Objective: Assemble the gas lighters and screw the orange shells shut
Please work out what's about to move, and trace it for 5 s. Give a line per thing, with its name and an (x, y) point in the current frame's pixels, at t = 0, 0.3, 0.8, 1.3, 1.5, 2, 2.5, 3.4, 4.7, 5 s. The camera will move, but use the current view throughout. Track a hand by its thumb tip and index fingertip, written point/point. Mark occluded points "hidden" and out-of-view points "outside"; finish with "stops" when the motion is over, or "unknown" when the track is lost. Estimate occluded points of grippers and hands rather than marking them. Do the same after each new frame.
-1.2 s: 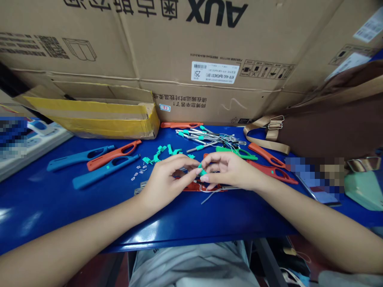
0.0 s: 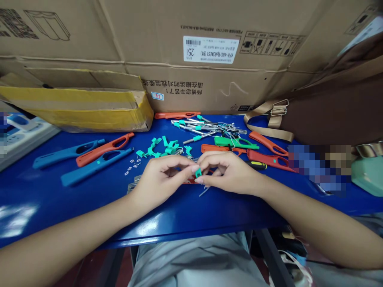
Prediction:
green plastic trigger: (198, 173) (202, 164) (201, 169) (208, 174) (208, 174) (204, 174) stops
orange lighter shell with nozzle and wires: (194, 181) (194, 181) (194, 181) (199, 174) (198, 175) (197, 176) (198, 176) (199, 177) stops
left hand: (198, 169)/(198, 169) (199, 173)/(200, 169) (196, 173)/(198, 167) (192, 176)/(196, 176) (192, 175)/(195, 177) (193, 176)/(195, 177) (194, 177)/(196, 177) (197, 187)/(198, 179) (198, 186)/(198, 180) (199, 186)/(197, 182)
right hand: (197, 184)/(201, 180) (201, 173)/(204, 165) (212, 170)/(204, 177) (224, 176)/(223, 183) (222, 177)/(220, 184) (217, 178)/(216, 184) (216, 178)/(219, 183) (218, 178)/(222, 186) (220, 179)/(221, 187) (218, 177)/(217, 184)

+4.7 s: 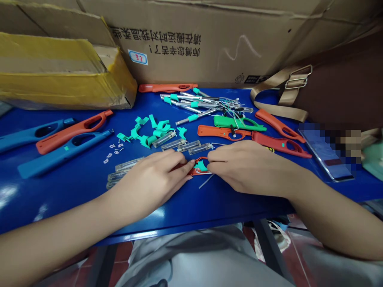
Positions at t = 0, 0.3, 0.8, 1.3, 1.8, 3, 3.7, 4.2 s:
right hand: (219, 168)/(220, 176) (217, 166)/(215, 173) (205, 170)/(213, 168) (213, 178)/(214, 176) (220, 167)/(220, 172) (228, 167)/(226, 171) (230, 169)/(221, 167) (219, 168)/(233, 162)

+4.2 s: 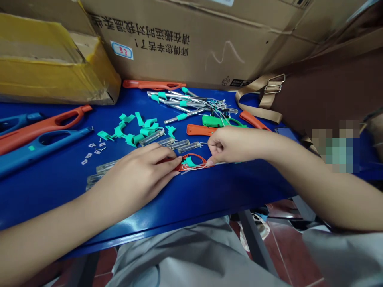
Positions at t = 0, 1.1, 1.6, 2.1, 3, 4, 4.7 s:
left hand: (178, 173)/(183, 165) (180, 175)/(186, 174) (183, 170)/(184, 174) (184, 168)/(184, 174) (186, 170)/(183, 173) (183, 169)/(182, 173) (183, 168)/(183, 172)
right hand: (207, 166)/(221, 159) (201, 170)/(205, 169) (199, 167)/(201, 167) (201, 168)/(204, 165) (201, 167)/(202, 165) (199, 167)/(200, 165) (199, 165)/(199, 167)

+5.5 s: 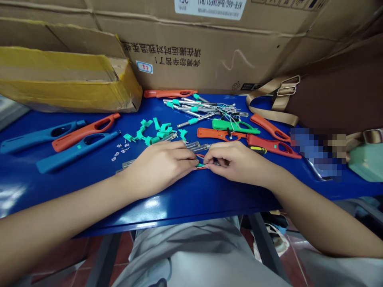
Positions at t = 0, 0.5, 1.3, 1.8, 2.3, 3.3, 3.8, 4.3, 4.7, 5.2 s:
left hand: (197, 169)/(199, 166) (195, 172)/(199, 169) (189, 173)/(197, 169) stops
right hand: (209, 165)/(207, 168) (209, 164)/(209, 171) (206, 166)/(206, 173) (211, 167)/(205, 172) (211, 166)/(206, 173) (208, 166)/(206, 174) (207, 167)/(210, 175) (207, 168)/(207, 173) (213, 166)/(216, 175) (212, 166)/(212, 175)

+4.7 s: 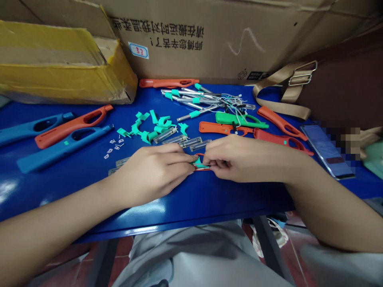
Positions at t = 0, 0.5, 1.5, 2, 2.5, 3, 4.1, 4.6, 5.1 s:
right hand: (218, 164)/(221, 175) (216, 164)/(216, 174) (210, 165)/(210, 174) (209, 165)/(214, 173) (209, 165)/(211, 174) (209, 165)/(213, 173) (222, 161)/(216, 169) (221, 160)/(219, 169) (215, 163)/(217, 171)

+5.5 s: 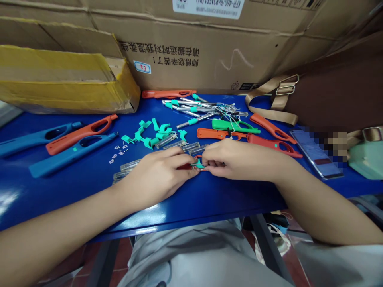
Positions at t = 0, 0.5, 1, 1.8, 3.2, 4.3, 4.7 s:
orange lighter shell with nozzle and wires: (197, 167) (196, 167) (197, 167) (181, 170) stops
clear gas tank: hidden hidden hidden (167, 148) (182, 150) (180, 158) (173, 163)
left hand: (194, 176)/(198, 172) (192, 175)/(199, 172) (193, 175)/(202, 171) (173, 149)/(179, 147) (179, 154)/(181, 149) (176, 162)/(179, 158) (177, 169)/(178, 166)
right hand: (212, 167)/(215, 173) (208, 166)/(209, 172) (208, 166)/(212, 173) (212, 168)/(213, 173) (202, 169)/(204, 168) (194, 158)/(202, 166) (195, 152)/(202, 162)

